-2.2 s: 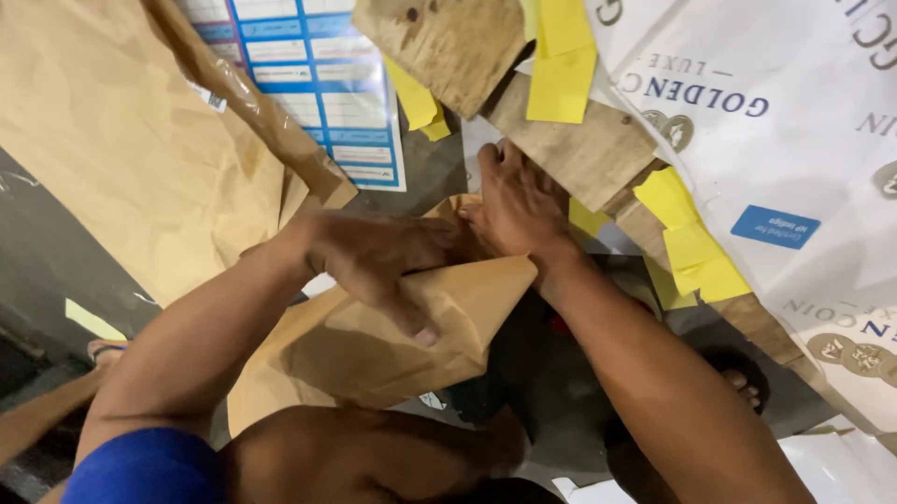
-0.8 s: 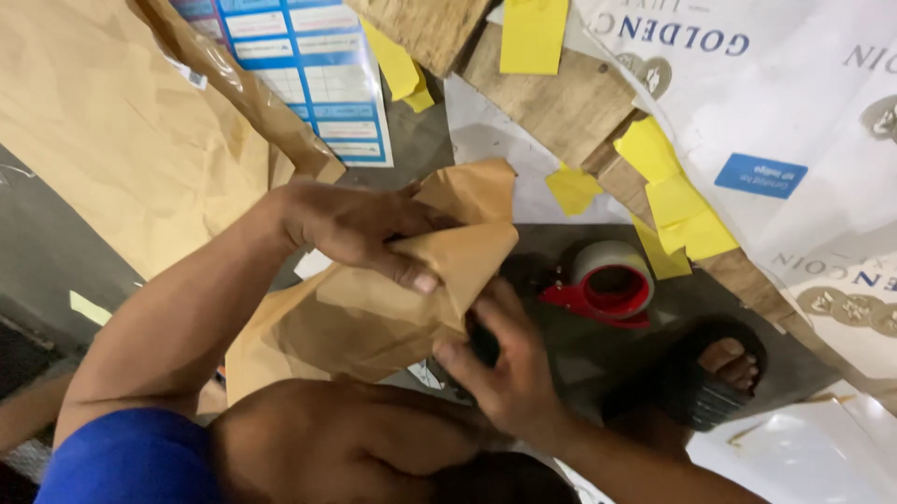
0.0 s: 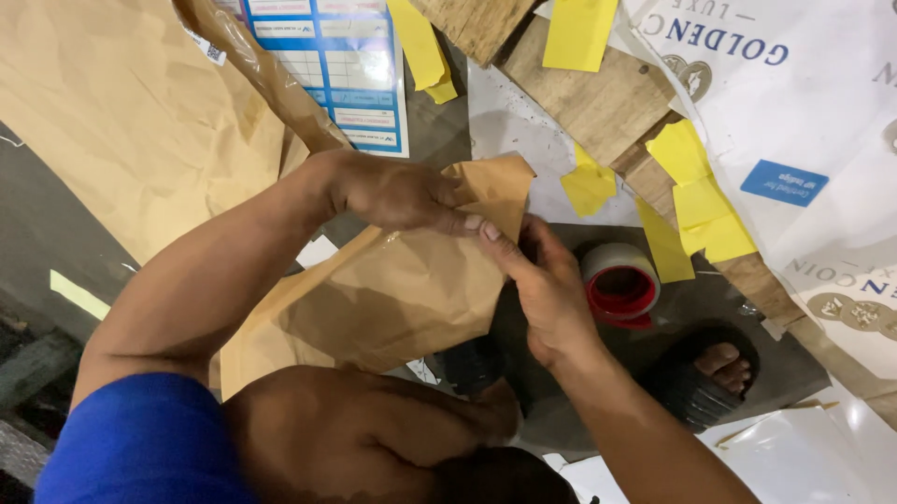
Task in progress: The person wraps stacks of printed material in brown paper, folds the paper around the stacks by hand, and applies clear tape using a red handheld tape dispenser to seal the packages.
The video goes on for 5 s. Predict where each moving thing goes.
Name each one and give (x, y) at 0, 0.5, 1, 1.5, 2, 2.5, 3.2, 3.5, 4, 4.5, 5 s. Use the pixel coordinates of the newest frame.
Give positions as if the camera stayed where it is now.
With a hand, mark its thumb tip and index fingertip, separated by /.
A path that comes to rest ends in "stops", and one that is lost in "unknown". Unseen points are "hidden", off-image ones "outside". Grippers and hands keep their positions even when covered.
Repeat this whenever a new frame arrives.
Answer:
brown paper-wrapped package: (385, 294) (385, 292) (384, 293) (388, 297) (390, 298) (397, 301) (383, 302) (392, 298) (387, 294) (376, 297) (367, 295)
red tape dispenser with clear tape: (618, 287) (618, 287) (618, 287) (618, 287) (618, 287) (618, 287) (618, 287) (618, 287) (618, 287) (618, 287) (588, 263)
left hand: (485, 229)/(464, 234) (483, 230)/(472, 223) (477, 223)/(471, 207) (473, 236)/(471, 221) (449, 255)/(460, 233) (459, 343)/(486, 254) (456, 326)/(477, 273) (445, 324)/(480, 264) (438, 308)/(468, 239) (445, 293)/(455, 225) (442, 286)/(455, 216)
right hand: (491, 234)/(489, 213) (492, 242)/(491, 247) (483, 250)/(494, 250) (502, 188)/(516, 147) (497, 193)/(503, 176) (485, 195)/(495, 187) (488, 228)/(472, 204) (484, 243)/(468, 213) (507, 268)/(478, 224) (522, 202)/(499, 198) (602, 279)/(598, 259)

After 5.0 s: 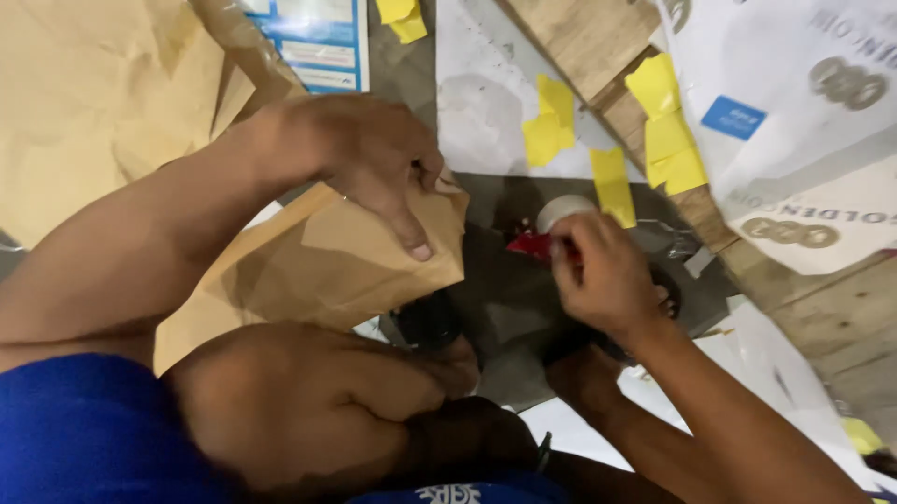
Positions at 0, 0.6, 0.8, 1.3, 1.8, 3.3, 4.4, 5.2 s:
brown paper-wrapped package: (322, 273) (316, 279) (313, 283) (323, 283) (341, 286) (337, 283) (297, 278) (318, 255)
red tape dispenser with clear tape: (561, 235) (537, 248) (510, 197) (464, 174) (461, 206) (274, 373) (340, 323) (582, 294)
left hand: (412, 260)/(414, 190) (395, 269)/(393, 206) (390, 272)/(386, 211) (397, 271)/(384, 210) (407, 278)/(417, 208) (417, 260)/(421, 213) (364, 206)/(411, 137) outside/(400, 55)
right hand: (547, 254)/(542, 236) (561, 225)/(560, 187) (528, 176)/(520, 156) (470, 143)/(454, 140) (473, 173)/(462, 175) (323, 387)/(366, 299) (361, 239)/(356, 249) (637, 253)/(583, 129)

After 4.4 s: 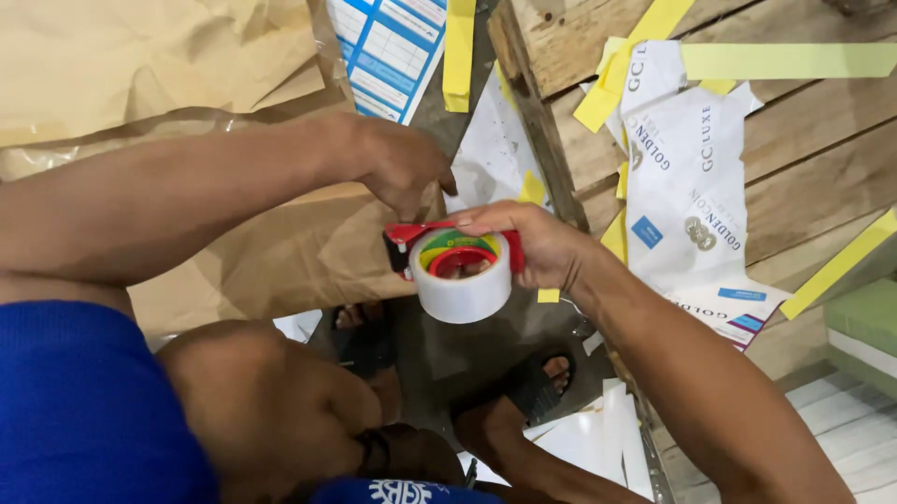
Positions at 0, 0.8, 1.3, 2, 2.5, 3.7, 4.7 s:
brown paper-wrapped package: (287, 259) (321, 246) (321, 246) (321, 246) (321, 246) (449, 248) (388, 227)
red tape dispenser with clear tape: (458, 266) (624, 241) (632, 213) (536, 232) (515, 242) (482, 336) (479, 331)
left hand: (401, 218)/(449, 188) (555, 83)/(531, 135) (626, 139)/(601, 153) (518, 143)/(504, 146) (433, 143)/(425, 143) (508, 285)/(549, 229) (409, 316)/(435, 298)
right hand: (463, 224)/(429, 236) (657, 261)/(656, 196) (658, 260)/(680, 204) (562, 274)/(584, 212) (546, 249)/(546, 205) (500, 355)/(511, 308) (503, 335)/(493, 307)

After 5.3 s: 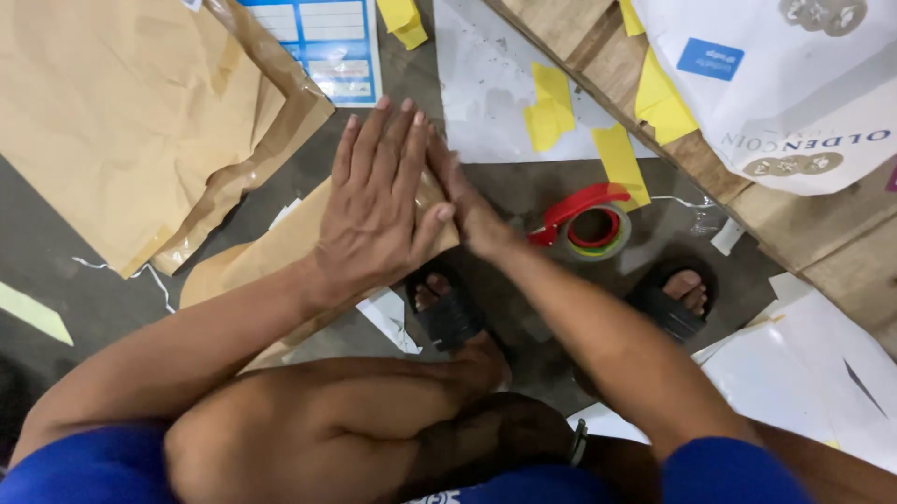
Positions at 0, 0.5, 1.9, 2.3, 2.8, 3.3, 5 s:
brown paper-wrapped package: (320, 249) (349, 237) (276, 247) (249, 222) (316, 186) (382, 84) (248, 73)
left hand: (445, 202)/(410, 113) (367, 87)/(389, 71) (388, 329)/(392, 317) (408, 302)/(414, 286) (380, 270)/(389, 246) (358, 183)/(368, 155) unknown
right hand: (460, 154)/(434, 128) (528, 153)/(522, 124) (189, 238)/(261, 209) (171, 210)/(223, 180) (243, 167)/(247, 91) (438, 125)/(434, 88) outside

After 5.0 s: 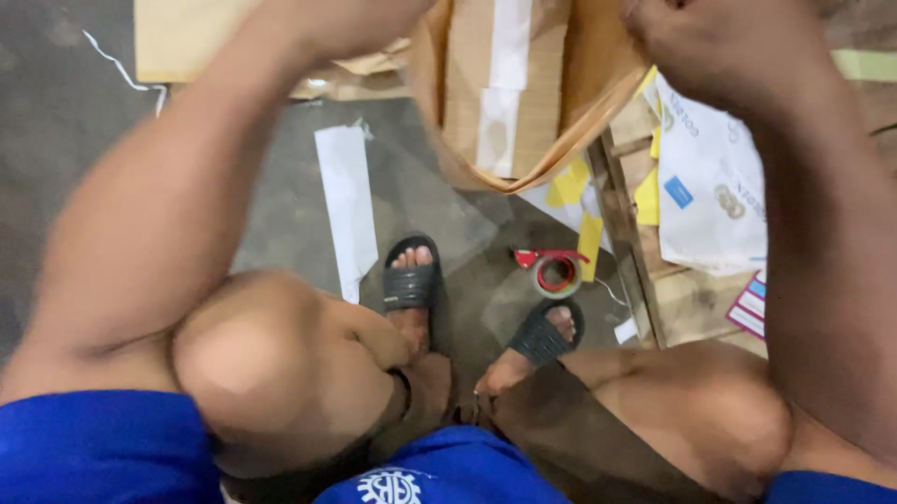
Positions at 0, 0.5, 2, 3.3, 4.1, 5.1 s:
brown paper-wrapped package: (512, 77) (525, 81) (439, 137) (493, 116) (487, 115) (465, 119)
right hand: (644, 4)/(659, 12) outside/(706, 24) (495, 148)/(471, 91) (551, 233)/(512, 189) (577, 129)/(557, 77) (502, 134)/(490, 16)

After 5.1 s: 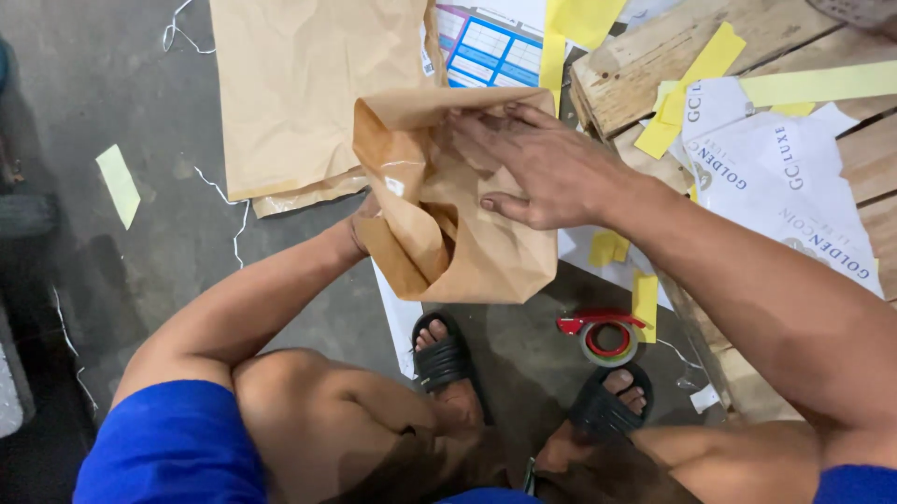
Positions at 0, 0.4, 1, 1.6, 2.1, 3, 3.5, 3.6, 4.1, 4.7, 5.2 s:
brown paper-wrapped package: (460, 196) (476, 196) (483, 200) (476, 202) (484, 182) (476, 174) (476, 163) (478, 163) (469, 173) (472, 172) (476, 170)
left hand: (429, 249)/(443, 206) (443, 235)/(448, 195) (445, 262)/(470, 184) (453, 264)/(479, 186) (437, 218)/(452, 155) (431, 279)/(416, 186) (449, 284)/(431, 194) (453, 289)/(424, 185) (456, 273)/(466, 185) (454, 265)/(485, 205) (456, 253)/(485, 214)
right hand: (485, 204)/(458, 121) (498, 145)/(475, 117) (440, 79)/(440, 68) (429, 133)/(444, 116) (563, 146)/(550, 137) (493, 305)/(477, 225) (490, 270)/(476, 223) (487, 309)/(469, 242) (488, 296)/(472, 277) (485, 296)/(465, 278) (548, 181)/(506, 169)

